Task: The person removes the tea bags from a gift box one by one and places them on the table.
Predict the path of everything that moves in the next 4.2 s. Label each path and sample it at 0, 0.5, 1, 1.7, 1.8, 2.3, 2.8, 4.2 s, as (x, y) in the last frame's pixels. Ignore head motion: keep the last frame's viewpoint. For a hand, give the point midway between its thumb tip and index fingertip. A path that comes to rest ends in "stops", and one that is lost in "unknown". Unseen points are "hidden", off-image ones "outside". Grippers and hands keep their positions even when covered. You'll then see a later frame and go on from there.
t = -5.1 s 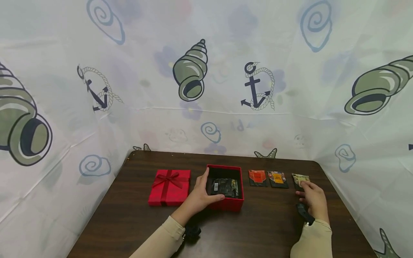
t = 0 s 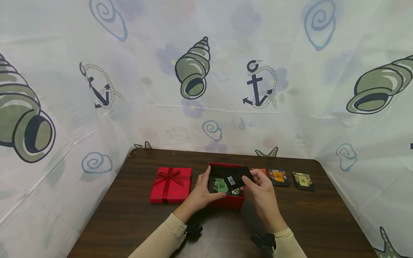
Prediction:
pink and black tea bag: (237, 178) (263, 186) (263, 192) (260, 197) (260, 197) (260, 197) (260, 197) (265, 196)
right hand: (238, 175) (264, 184) (259, 193) (258, 200) (258, 200) (259, 199) (258, 197) (230, 164)

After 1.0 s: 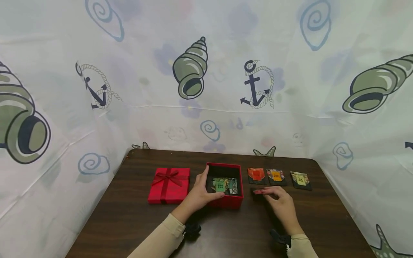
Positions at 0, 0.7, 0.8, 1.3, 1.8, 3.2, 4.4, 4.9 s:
right hand: (257, 192) (256, 199) (256, 200) (257, 198) (256, 196) (228, 164) (216, 173) (213, 175)

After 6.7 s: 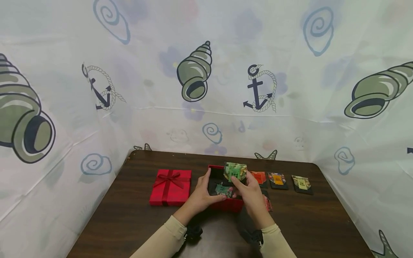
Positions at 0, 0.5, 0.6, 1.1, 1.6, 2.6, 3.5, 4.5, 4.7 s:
light green tea bag: (235, 173) (267, 187) (272, 191) (285, 202) stops
right hand: (228, 172) (268, 185) (274, 188) (284, 202) (280, 202) (282, 201) (268, 187) (227, 174) (225, 173)

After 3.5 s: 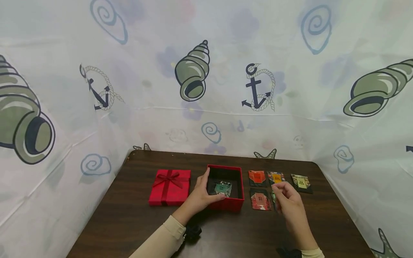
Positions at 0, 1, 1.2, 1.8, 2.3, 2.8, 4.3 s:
teal tea bag: (223, 189) (223, 189) (223, 189) (217, 188) (216, 185) (217, 179) (287, 190)
right hand: (266, 186) (226, 174) (223, 173) (219, 174) (213, 176) (213, 175) (285, 190)

